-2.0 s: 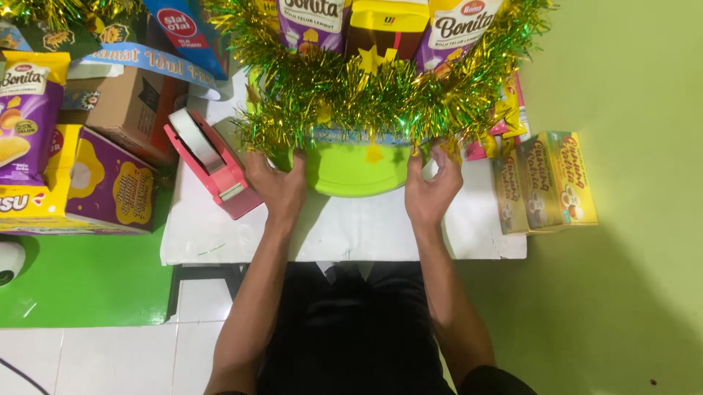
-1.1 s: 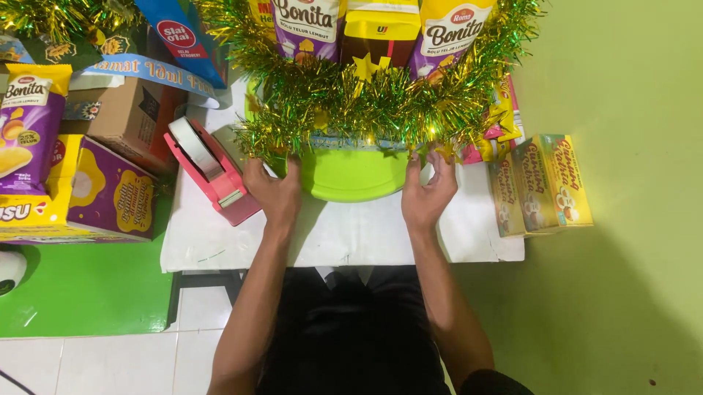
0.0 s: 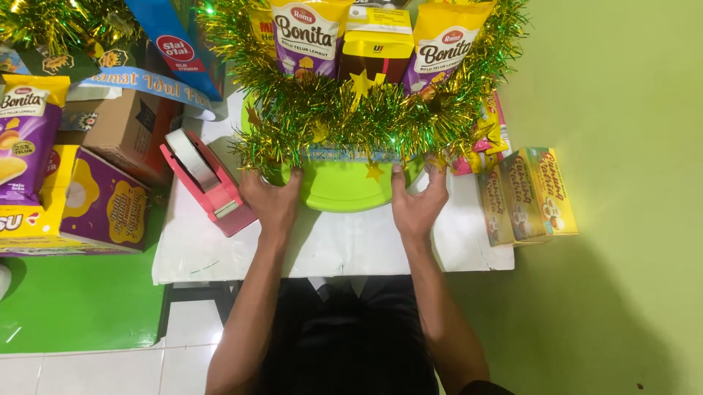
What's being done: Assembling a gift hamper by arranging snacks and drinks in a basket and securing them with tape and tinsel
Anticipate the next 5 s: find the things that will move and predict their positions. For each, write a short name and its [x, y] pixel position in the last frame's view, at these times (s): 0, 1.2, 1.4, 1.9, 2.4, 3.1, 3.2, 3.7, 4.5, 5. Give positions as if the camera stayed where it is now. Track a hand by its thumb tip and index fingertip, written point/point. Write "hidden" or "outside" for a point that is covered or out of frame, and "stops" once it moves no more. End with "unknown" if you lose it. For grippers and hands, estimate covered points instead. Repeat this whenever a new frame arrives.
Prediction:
left hand: [290, 176]/[273, 167] [296, 164]/[274, 144] [297, 164]/[272, 146] [295, 161]/[267, 142] [294, 162]/[269, 146] [292, 167]/[252, 139] [293, 165]/[256, 137] [286, 165]/[259, 145] [284, 165]/[270, 150] [280, 169]/[265, 148]
right hand: [398, 169]/[422, 153] [359, 160]/[431, 144] [362, 154]/[432, 140] [363, 151]/[428, 137] [381, 161]/[425, 141] [388, 159]/[413, 145] [385, 160]/[419, 144] [376, 152]/[430, 141] [430, 139]/[417, 136] [396, 177]/[438, 145]

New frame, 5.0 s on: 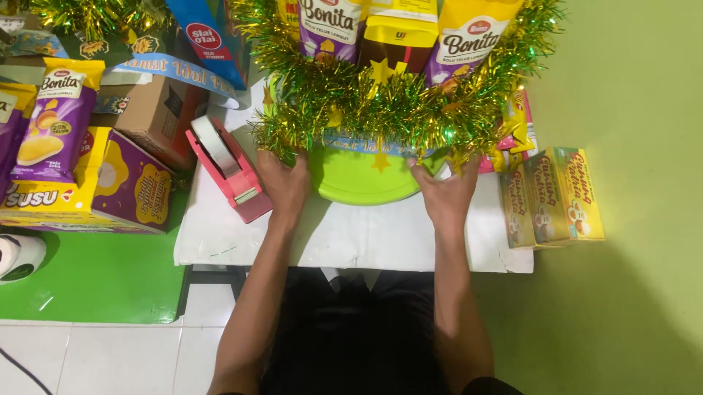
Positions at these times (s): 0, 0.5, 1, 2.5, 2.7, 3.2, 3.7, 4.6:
left hand: [297, 161]/[284, 140] [300, 157]/[287, 144] [360, 201]/[363, 184] [215, 190]/[234, 197] [212, 191]/[234, 186] [205, 190]/[227, 176] [218, 202]/[228, 186] [245, 206]/[238, 189]
right hand: [413, 174]/[459, 144] [416, 180]/[459, 154] [417, 190]/[426, 179] [258, 228]/[255, 217] [258, 224]/[255, 212] [243, 202]/[234, 187] [232, 199]/[230, 202] [236, 204]/[233, 208]

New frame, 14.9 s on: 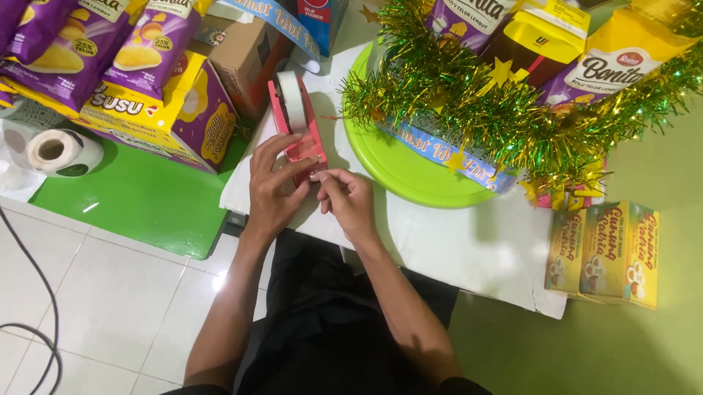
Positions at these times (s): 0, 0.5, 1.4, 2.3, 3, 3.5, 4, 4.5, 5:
snack hamper basket with tinsel: [500, 78] [500, 78] [500, 78] [500, 95] [493, 86] [493, 86] [493, 86] [493, 78] [491, 73]
blue greeting ribbon: [445, 153] [445, 153] [445, 153] [445, 153] [445, 153] [398, 188] [443, 173] [436, 162] [435, 148]
left hand: [308, 173]/[316, 160] [317, 189]/[326, 181] [378, 200]/[379, 199] [412, 227]/[414, 226] [432, 243]/[449, 246] [401, 233]/[410, 234] [459, 219]/[465, 223] [467, 199]/[460, 208] [463, 187]/[457, 195]
right hand: [322, 175]/[314, 175] [347, 201]/[337, 197] [430, 209]/[441, 187] [408, 249]/[413, 222] [470, 243]/[468, 239] [491, 243]/[490, 241] [506, 202]/[551, 175] [481, 207]/[524, 179] [470, 210]/[511, 181]

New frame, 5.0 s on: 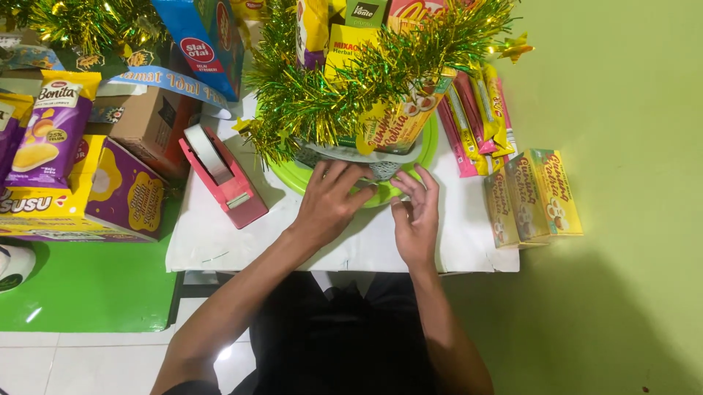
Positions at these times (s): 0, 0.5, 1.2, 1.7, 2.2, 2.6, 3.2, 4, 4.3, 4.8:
blue greeting ribbon: [321, 160] [318, 159] [329, 155] [332, 165] [334, 166] [333, 167] [331, 171] [311, 142] [330, 151] [347, 155]
left hand: [371, 184]/[370, 192] [367, 180]/[369, 187] [374, 168]/[369, 177] [358, 213]/[356, 215] [335, 196]/[340, 198] [326, 194]/[331, 193] [298, 186]/[303, 181] [303, 203]/[307, 198] [289, 168]/[270, 150] [324, 154]/[267, 130]
right hand: [394, 201]/[419, 165] [387, 201]/[419, 167] [372, 177]/[435, 148] [373, 176]/[436, 146] [375, 177]/[437, 144] [374, 178]/[433, 144] [381, 177]/[439, 142] [456, 157]/[492, 135] [428, 184]/[468, 161] [383, 171]/[465, 158]

